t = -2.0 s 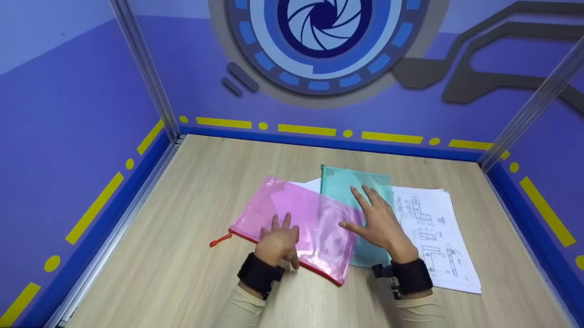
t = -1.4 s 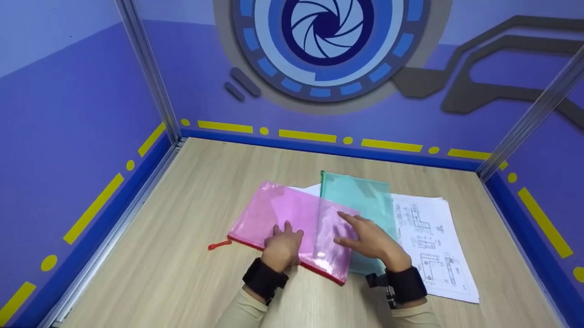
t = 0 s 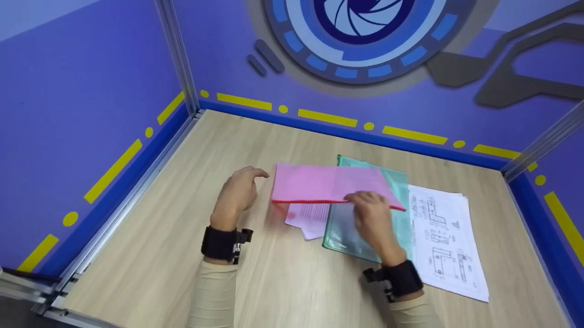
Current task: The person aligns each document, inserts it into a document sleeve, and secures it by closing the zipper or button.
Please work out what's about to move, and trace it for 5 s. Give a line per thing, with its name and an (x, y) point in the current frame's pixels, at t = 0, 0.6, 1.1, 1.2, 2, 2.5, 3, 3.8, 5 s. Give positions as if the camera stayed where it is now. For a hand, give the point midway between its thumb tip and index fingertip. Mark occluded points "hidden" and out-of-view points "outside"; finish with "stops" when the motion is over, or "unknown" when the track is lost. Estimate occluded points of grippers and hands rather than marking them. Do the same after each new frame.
pink document sleeve with red zipper: (334, 185) (339, 176) (340, 170) (339, 171) stops
left hand: (265, 182) (322, 200) (336, 202) (336, 202) (334, 203) (334, 205) (331, 204) (329, 203) (325, 202)
right hand: (353, 205) (347, 199) (332, 209) (333, 208) (342, 206) (349, 206) (355, 204) (357, 203) (364, 202)

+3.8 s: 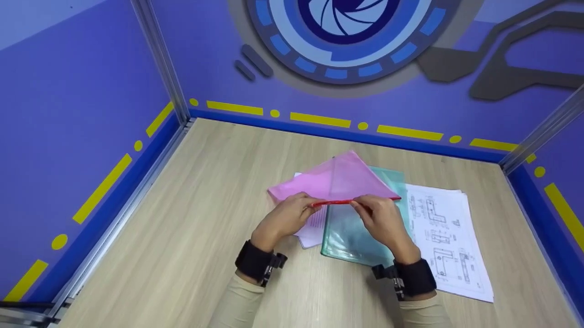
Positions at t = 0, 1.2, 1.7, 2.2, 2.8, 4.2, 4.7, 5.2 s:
left hand: (325, 210) (321, 209) (321, 209) (319, 209) (317, 209) (315, 206) stops
right hand: (354, 208) (361, 207) (361, 206) (365, 206) (368, 205) (375, 202) stops

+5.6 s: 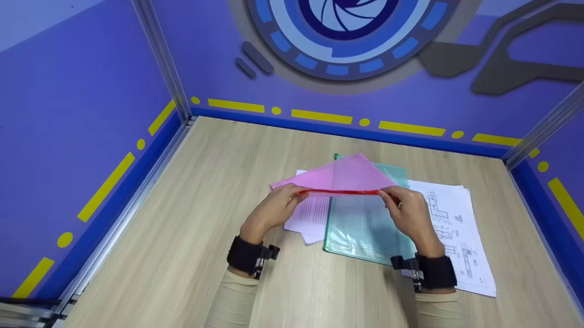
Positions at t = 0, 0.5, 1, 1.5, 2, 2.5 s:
right hand: (382, 197) (383, 196) (385, 193) (386, 188) (390, 186) (391, 181)

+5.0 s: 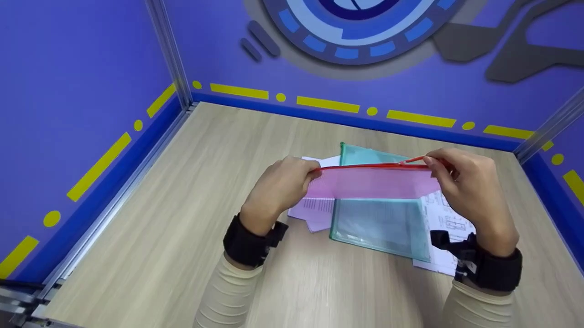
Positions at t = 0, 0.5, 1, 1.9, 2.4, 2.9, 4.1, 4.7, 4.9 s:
pink document sleeve with red zipper: (370, 182) (370, 182) (369, 182) (366, 180) (366, 180) (367, 180) (368, 169) stops
left hand: (324, 179) (323, 179) (321, 178) (314, 175) (314, 176) (307, 175) (305, 161) stops
right hand: (428, 164) (432, 161) (434, 160) (436, 159) (437, 160) (441, 158) (449, 152) (455, 150) (457, 150)

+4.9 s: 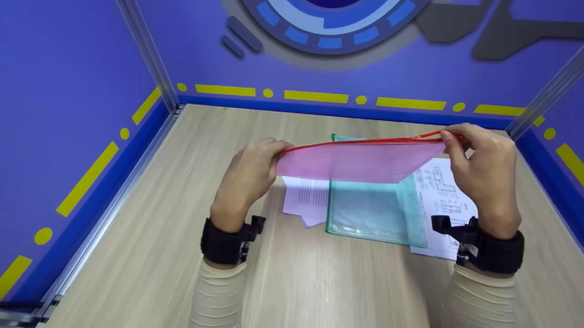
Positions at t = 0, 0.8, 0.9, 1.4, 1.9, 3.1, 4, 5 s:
pink document sleeve with red zipper: (359, 161) (357, 160) (357, 159) (356, 159) (351, 155) (415, 142) (442, 101) (370, 120)
left hand: (290, 156) (287, 155) (286, 154) (284, 155) (279, 148) (318, 144) (334, 164) (332, 165)
right hand: (445, 134) (455, 131) (456, 130) (468, 128) (475, 125) (402, 141) (405, 135) (363, 147)

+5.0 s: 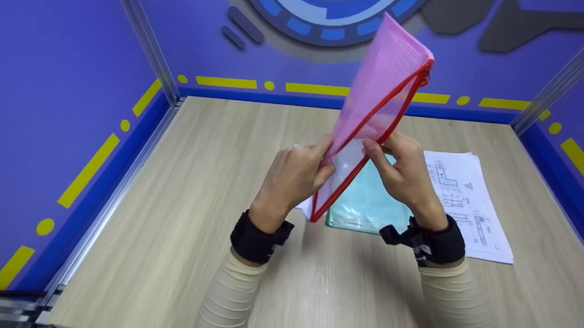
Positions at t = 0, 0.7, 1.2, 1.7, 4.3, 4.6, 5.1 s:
pink document sleeve with red zipper: (372, 114) (328, 142) (311, 184) (306, 179) (298, 178) (297, 178) (292, 177)
white sheet with technical drawings: (454, 202) (454, 202) (454, 202) (454, 202) (451, 196) (481, 173) (501, 111)
left hand: (333, 159) (335, 162) (343, 188) (323, 158) (323, 171) (321, 169) (317, 165)
right hand: (364, 141) (336, 155) unknown

